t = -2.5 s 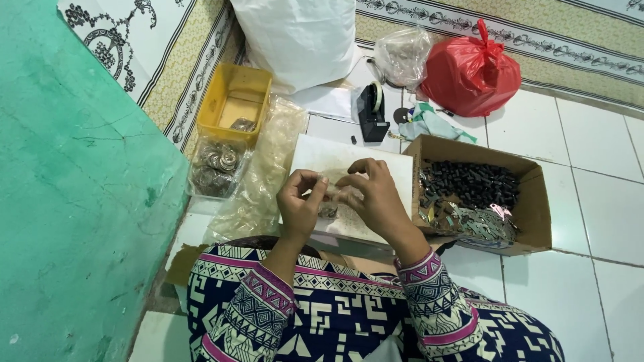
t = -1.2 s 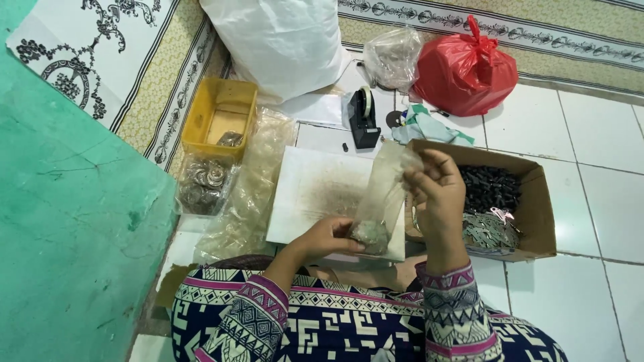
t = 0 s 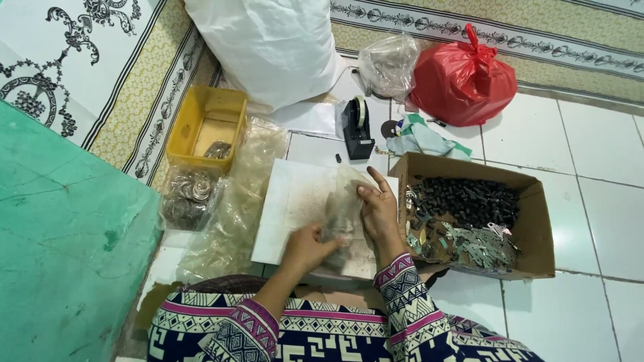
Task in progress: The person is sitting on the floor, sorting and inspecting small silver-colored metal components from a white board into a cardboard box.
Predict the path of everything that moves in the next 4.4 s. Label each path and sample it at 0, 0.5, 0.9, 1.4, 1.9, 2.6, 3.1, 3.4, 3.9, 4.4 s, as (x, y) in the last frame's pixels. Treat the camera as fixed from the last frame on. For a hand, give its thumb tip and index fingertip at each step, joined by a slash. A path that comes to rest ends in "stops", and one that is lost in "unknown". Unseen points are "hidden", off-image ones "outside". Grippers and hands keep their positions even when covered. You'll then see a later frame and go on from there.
left hand: (344, 241)/(325, 236) (355, 212)/(339, 220) (325, 190)/(324, 188) (319, 195)/(328, 189) (317, 195)/(326, 202) (330, 200)/(328, 187) (325, 199)/(330, 208) (322, 201)/(331, 196) (329, 206)/(328, 190) (329, 205)/(331, 187)
right hand: (358, 189)/(371, 167) (348, 191)/(362, 167) (357, 181)/(370, 164) (348, 195)/(349, 187) (351, 189)/(354, 178) (344, 198)/(348, 191) (356, 189)/(349, 184) (342, 203)/(350, 181) (357, 169)/(359, 162) (366, 137)/(366, 140)

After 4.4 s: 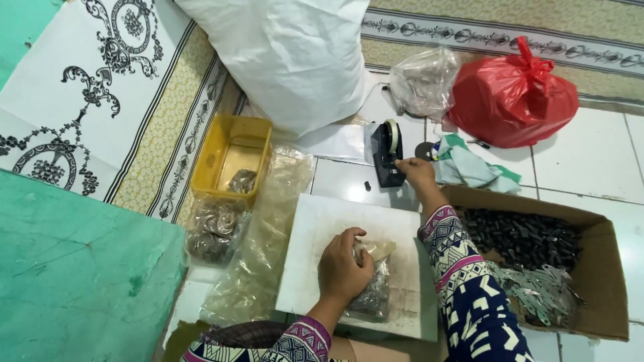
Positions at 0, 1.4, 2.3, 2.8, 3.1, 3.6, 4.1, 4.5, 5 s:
left hand: (361, 254)/(362, 234) (360, 251)/(359, 231) (361, 251)/(357, 232) (362, 251)/(358, 232) (362, 249)/(356, 231) (365, 266)/(353, 243) (349, 274)/(331, 259) (350, 271)/(351, 258) (366, 283)/(352, 258)
right hand: (398, 164)/(399, 167) (388, 192)/(386, 191) (369, 261)/(371, 255) (370, 253)/(394, 232) (381, 252)/(407, 232) (396, 289)/(401, 276) (401, 279)/(410, 271) (401, 291)/(417, 268) (382, 294)/(386, 271)

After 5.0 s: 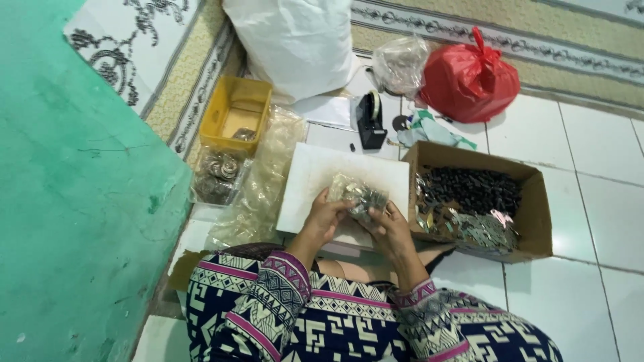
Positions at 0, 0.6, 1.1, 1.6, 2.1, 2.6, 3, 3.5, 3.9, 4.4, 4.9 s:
clear plastic bag of metal parts: (358, 197) (298, 150) (232, 108) (228, 116) (230, 125) stops
left hand: (355, 203)/(343, 188) (276, 136)/(266, 133) (210, 102)/(182, 87) (236, 124)/(237, 115) (348, 171)/(354, 162) (421, 224)/(427, 220) (444, 212)/(450, 208) (456, 219)/(463, 206) (449, 221)/(451, 211) (455, 212)/(462, 199) (468, 211)/(457, 202)
right hand: (368, 209)/(371, 196) (308, 154)/(312, 141) (237, 103)/(246, 98) (240, 120)/(240, 117) (358, 184)/(357, 175) (472, 226)/(471, 217) (469, 228)/(469, 220) (472, 225)/(483, 217) (464, 224)/(479, 213) (470, 222)/(467, 218) (473, 208)/(472, 204)

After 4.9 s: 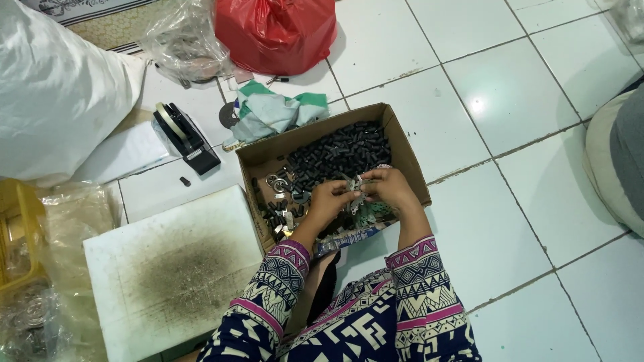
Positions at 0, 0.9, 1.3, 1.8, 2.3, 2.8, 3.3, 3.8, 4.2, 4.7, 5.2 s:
bunch of flat silver metal pieces: (355, 193) (355, 196) (325, 220) (221, 302) (203, 293) (192, 282) stops
bunch of flat silver metal pieces: hidden hidden hidden hidden hidden hidden hidden hidden (357, 195) (357, 194) (279, 252)
left hand: (359, 194)/(348, 184) (356, 195)/(350, 187) (317, 231)/(309, 218) (207, 322)/(204, 308) (165, 311)/(167, 291) (184, 312)/(187, 305) (337, 227)/(343, 218) (359, 211)/(350, 204) (357, 210)/(348, 207) (360, 192)/(353, 188) (269, 250)/(266, 242)
right hand: (363, 188)/(363, 179) (360, 200)/(364, 175) (327, 226)/(335, 209) (215, 320)/(224, 297) (214, 303)/(212, 283) (255, 259)/(249, 245) (394, 195)/(391, 188) (376, 202)/(374, 205) (375, 197)/(373, 201) (361, 196)/(362, 191) (280, 258)/(281, 243)

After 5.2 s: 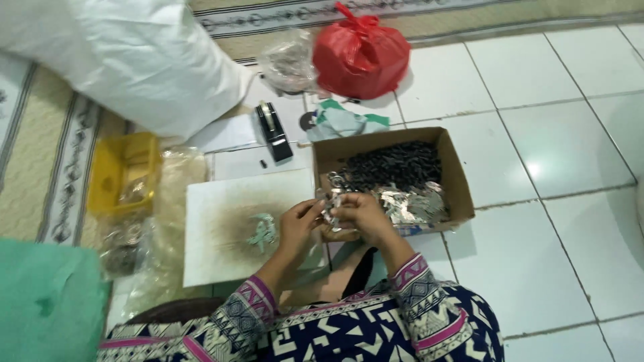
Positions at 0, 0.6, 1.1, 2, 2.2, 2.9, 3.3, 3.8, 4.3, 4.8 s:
bunch of flat silver metal pieces: (330, 209) (270, 229) (259, 229) hidden hidden hidden hidden hidden hidden hidden
bunch of flat silver metal pieces: hidden hidden hidden hidden hidden (399, 191) (400, 187) (354, 192) (266, 236) (263, 231)
left hand: (325, 201)/(321, 201) (264, 233)/(259, 231) (248, 233)/(235, 219) (368, 199)/(372, 195) (391, 197)/(395, 192) (394, 196)/(389, 191) (403, 185)/(395, 183) (354, 186)/(347, 185) (267, 245)/(258, 235) (256, 234)/(246, 225)
right hand: (330, 213)/(333, 204) (273, 234)/(281, 224) (276, 232)/(272, 217) (418, 193)/(419, 187) (414, 194)/(414, 191) (404, 196)/(405, 197) (405, 190)/(404, 186) (357, 195)/(361, 187) (270, 244)/(274, 236) (272, 242)/(277, 237)

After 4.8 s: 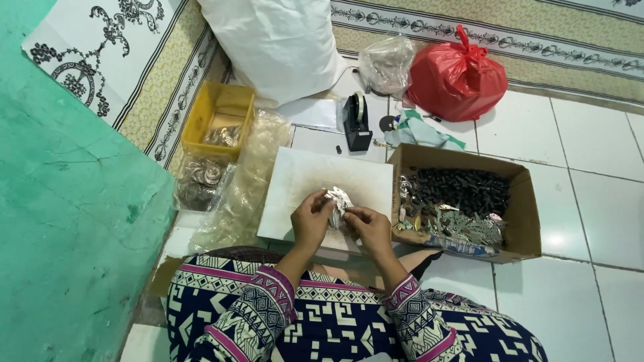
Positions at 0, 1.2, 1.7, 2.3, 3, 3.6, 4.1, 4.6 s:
left hand: (335, 203)/(325, 192) (453, 204)/(459, 200) (447, 212)/(444, 204) (444, 220)/(445, 213) (439, 220)/(443, 211) (443, 226)/(450, 210) (442, 223)/(446, 214) (461, 204)/(456, 195)
right hand: (344, 217)/(347, 213) (473, 216)/(472, 211) (460, 214)/(469, 218) (469, 214)/(468, 218) (469, 214)/(467, 219) (451, 223)/(456, 223) (452, 223)/(452, 220) (467, 206)/(468, 204)

